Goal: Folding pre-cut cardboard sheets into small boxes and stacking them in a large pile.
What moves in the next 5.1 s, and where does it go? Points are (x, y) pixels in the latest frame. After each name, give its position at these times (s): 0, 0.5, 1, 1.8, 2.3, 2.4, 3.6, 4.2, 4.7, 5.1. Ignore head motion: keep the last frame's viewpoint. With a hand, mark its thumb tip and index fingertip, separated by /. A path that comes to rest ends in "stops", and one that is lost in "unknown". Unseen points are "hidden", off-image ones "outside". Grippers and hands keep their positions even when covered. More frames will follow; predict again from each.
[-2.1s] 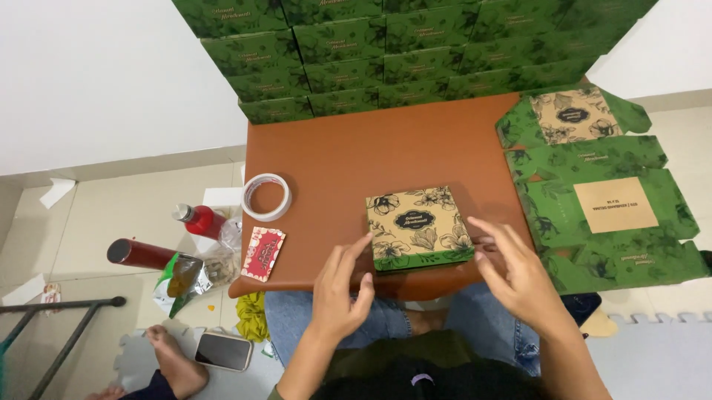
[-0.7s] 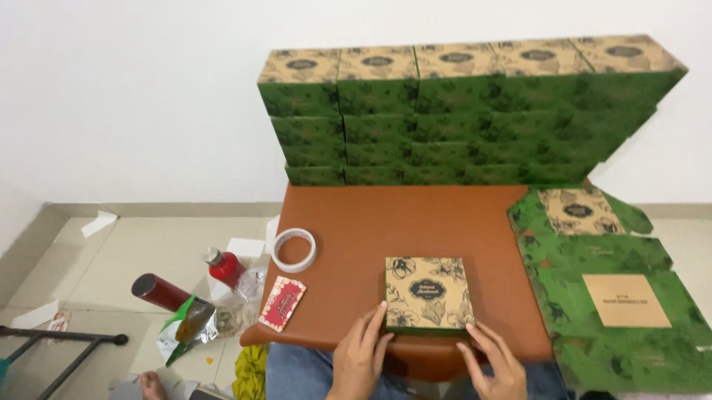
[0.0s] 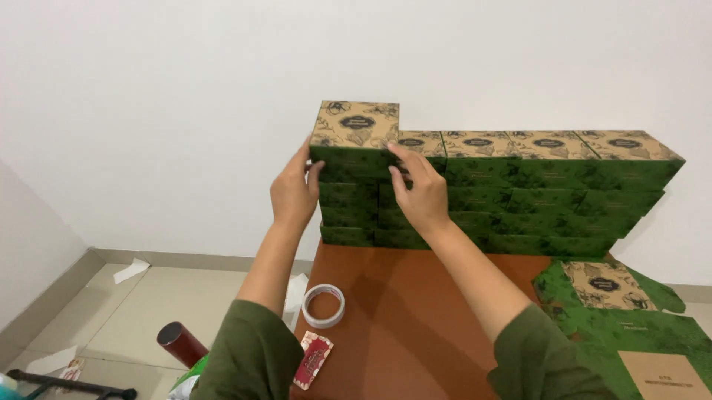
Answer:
assembled green and tan floral box: (355, 133) (338, 121) (348, 127) stops
pre-cut cardboard sheet, green with tan reverse: (634, 344) (634, 344) (634, 344) (634, 344) (634, 344) (634, 344) (634, 344) (634, 344) outside outside
pile of flat green cardboard sheets: (637, 350) (637, 350) (637, 350) (637, 350) (637, 350) (637, 350) (637, 350) (637, 350) outside outside
left hand: (322, 164)/(310, 135) (311, 141)/(300, 118) (320, 149)/(295, 124) outside/(451, 360) outside/(463, 371) outside/(466, 374) outside/(459, 368) outside/(439, 365) outside/(443, 366) outside/(444, 371)
right hand: (394, 165)/(389, 143) (368, 148)/(368, 119) (371, 147)/(373, 109) (506, 380)/(518, 352) (508, 356)/(521, 337) (511, 355)/(527, 336) (488, 328)/(521, 321) (455, 349)/(478, 326) outside outside

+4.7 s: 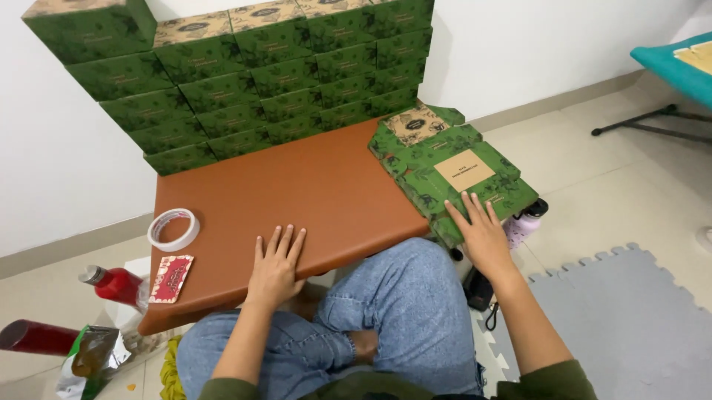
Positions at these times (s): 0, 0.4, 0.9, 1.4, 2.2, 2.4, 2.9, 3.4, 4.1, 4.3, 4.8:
pre-cut cardboard sheet, green with tan reverse: (454, 162) (444, 166) (437, 176) (449, 185) (440, 100) (367, 188) (324, 222) (320, 216) (320, 221) stops
pile of flat green cardboard sheets: (457, 168) (447, 171) (440, 180) (450, 181) stops
left hand: (301, 278)/(303, 231) (300, 283)/(305, 233) (303, 291)/(304, 237) (309, 293)/(304, 238) (357, 283)/(331, 228) (323, 270)/(326, 233) (295, 306)/(287, 266) (273, 242)/(268, 250) (274, 246)/(275, 240) (270, 246)/(272, 237) (259, 254)/(270, 236)
right hand: (468, 237)/(446, 202) (443, 230)/(423, 204) (430, 234)/(416, 209) (454, 252)/(434, 223) (492, 158)/(503, 121) (421, 212)/(438, 184) (365, 284)/(360, 245) (355, 219)/(363, 218) (278, 280)/(282, 241) (289, 274)/(292, 235) (305, 268)/(318, 231)

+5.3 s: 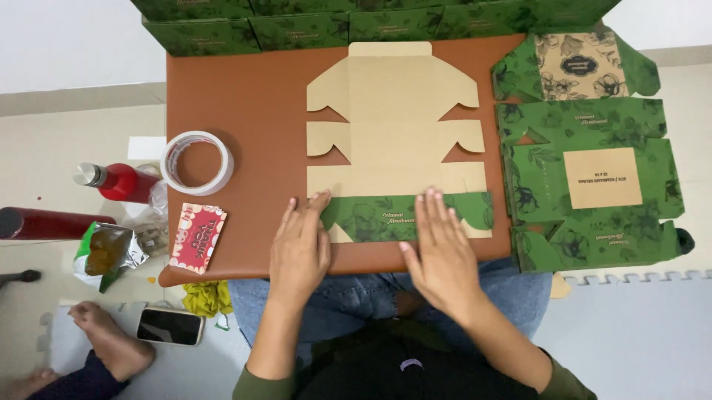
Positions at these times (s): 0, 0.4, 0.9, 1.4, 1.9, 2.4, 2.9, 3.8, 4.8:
pre-cut cardboard sheet, green with tan reverse: (395, 162) (397, 206) (398, 179) (396, 176) (392, 178) (394, 175) (392, 177) (385, 186) (371, 185)
left hand: (318, 227)/(328, 192) (320, 296)/(339, 259) (323, 199)/(307, 205) (325, 199)/(303, 201) (323, 199)/(302, 208) (323, 198)/(303, 206) (323, 198)/(302, 197) (341, 119)/(355, 86) (394, 206)/(377, 164)
right hand: (403, 242)/(420, 195) (477, 280)/(462, 246) (465, 196)/(508, 160) (343, 234)/(354, 190) (435, 237)/(457, 193) (338, 246)/(352, 199) (443, 187)/(435, 149) (418, 264)/(409, 242) (403, 172)/(416, 142)

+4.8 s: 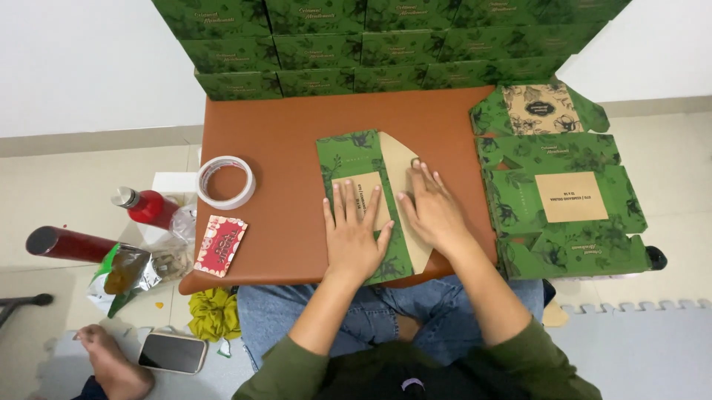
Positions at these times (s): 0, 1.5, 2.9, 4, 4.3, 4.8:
left hand: (393, 223)/(378, 188) (409, 243)/(399, 219) (366, 236)/(363, 203) (368, 235)/(365, 203) (370, 236)/(363, 202) (355, 244)/(340, 204)
right hand: (401, 194)/(411, 170) (417, 241)/(436, 209) (367, 163)/(377, 133) (368, 156)/(382, 125) (373, 237)/(391, 194) (432, 208)/(432, 201)

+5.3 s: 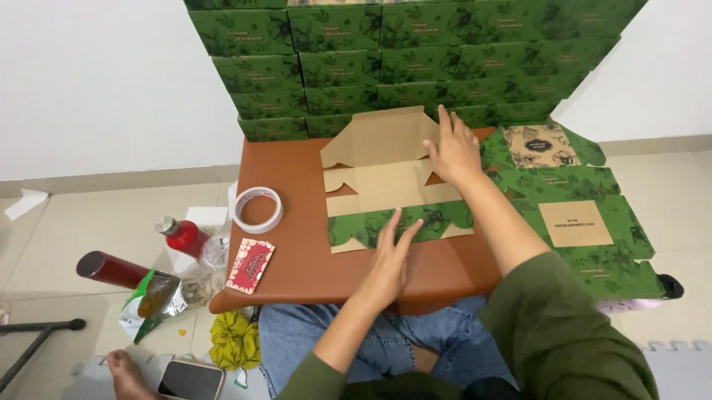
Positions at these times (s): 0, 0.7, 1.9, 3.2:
left hand: (401, 254)/(421, 220) (370, 271)/(377, 271) (413, 291)/(413, 264) (432, 285)/(420, 230)
right hand: (429, 141)/(442, 109) (466, 270)/(457, 268) (437, 306)/(431, 275) (449, 279)/(439, 253)

